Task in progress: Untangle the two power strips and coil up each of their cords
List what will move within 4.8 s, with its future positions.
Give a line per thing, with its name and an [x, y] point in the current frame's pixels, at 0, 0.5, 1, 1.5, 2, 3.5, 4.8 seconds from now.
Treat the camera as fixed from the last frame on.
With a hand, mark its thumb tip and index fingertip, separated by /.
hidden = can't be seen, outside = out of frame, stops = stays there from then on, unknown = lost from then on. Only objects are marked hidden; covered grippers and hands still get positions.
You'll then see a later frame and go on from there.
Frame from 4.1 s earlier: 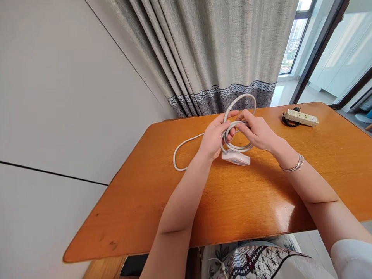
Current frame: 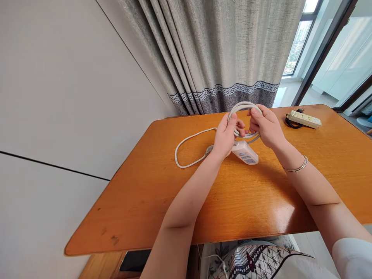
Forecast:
white power strip with blue sockets and white cord: [244, 151] [239, 148] [239, 154] [240, 151] [239, 152] [237, 149] [233, 153]
left hand: [238, 108]/[240, 120] [241, 122]/[249, 129] [227, 135]/[233, 133] [227, 120]/[223, 123] [242, 119]/[235, 101] [235, 116]/[235, 100] [224, 132]/[227, 131]
right hand: [251, 106]/[250, 116] [255, 104]/[253, 115] [251, 105]/[253, 116] [254, 101]/[257, 113] [251, 106]/[252, 116] [242, 116]/[244, 122] [263, 94]/[259, 110]

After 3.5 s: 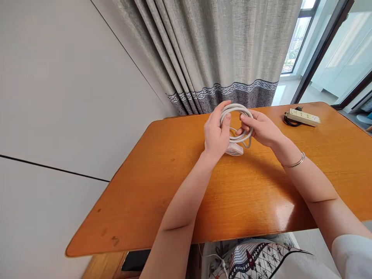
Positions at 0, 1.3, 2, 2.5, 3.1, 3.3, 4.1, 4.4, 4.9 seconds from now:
white power strip with blue sockets and white cord: [234, 148] [231, 153] [228, 157] [233, 155] [233, 156] [233, 156] [232, 152] [231, 155] [229, 152]
left hand: [232, 115]/[232, 99] [222, 131]/[225, 130] [234, 125]/[225, 96] [231, 125]/[233, 92] [226, 125]/[237, 106] [225, 125]/[238, 109] [231, 111]/[243, 111] [250, 148]/[251, 153] [219, 122]/[222, 124]
right hand: [239, 115]/[242, 121] [259, 92]/[256, 109] [244, 104]/[246, 120] [240, 108]/[241, 121] [232, 121]/[242, 105] [234, 119]/[238, 111] [248, 101]/[247, 119] [247, 105]/[243, 119] [253, 96]/[249, 108]

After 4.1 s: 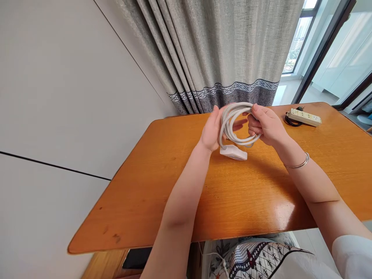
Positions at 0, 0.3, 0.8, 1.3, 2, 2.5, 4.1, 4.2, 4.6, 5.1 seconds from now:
white power strip with blue sockets and white cord: [234, 151] [232, 155] [230, 152] [233, 157] [231, 158] [231, 152] [246, 109] [249, 109] stops
left hand: [233, 111]/[244, 110] [251, 147]/[252, 153] [220, 122]/[223, 123] [229, 115]/[229, 97] [241, 123]/[241, 121] [220, 105]/[216, 113] [229, 106]/[229, 114] [229, 106]/[229, 111] [231, 109]/[230, 109] [210, 102]/[212, 109]
right hand: [250, 101]/[249, 118] [250, 104]/[245, 119] [255, 96]/[251, 108] [247, 104]/[247, 116] [240, 113]/[245, 117] [240, 117]/[240, 122] [243, 111]/[251, 103] [245, 107]/[243, 104] [247, 115]/[247, 101] [250, 109]/[242, 106]

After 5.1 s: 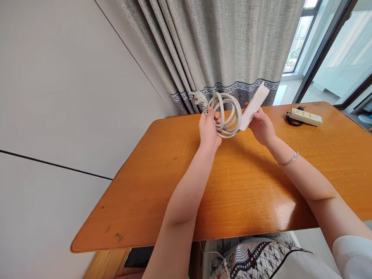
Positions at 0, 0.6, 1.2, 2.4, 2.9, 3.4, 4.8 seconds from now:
white power strip with blue sockets and white cord: [252, 108] [252, 108] [241, 117] [249, 117] [244, 132] stops
left hand: [211, 101]/[214, 109] [235, 120]/[234, 123] [248, 125]/[252, 139] [248, 126]/[249, 126] [244, 142]/[236, 141] [246, 137]/[240, 129] [246, 136]/[242, 129]
right hand: [251, 108]/[243, 106] [256, 116]/[246, 100] [242, 117]/[238, 113] [244, 113]/[245, 115] [240, 129]/[242, 132] [246, 128]/[248, 133] [253, 150]/[247, 147]

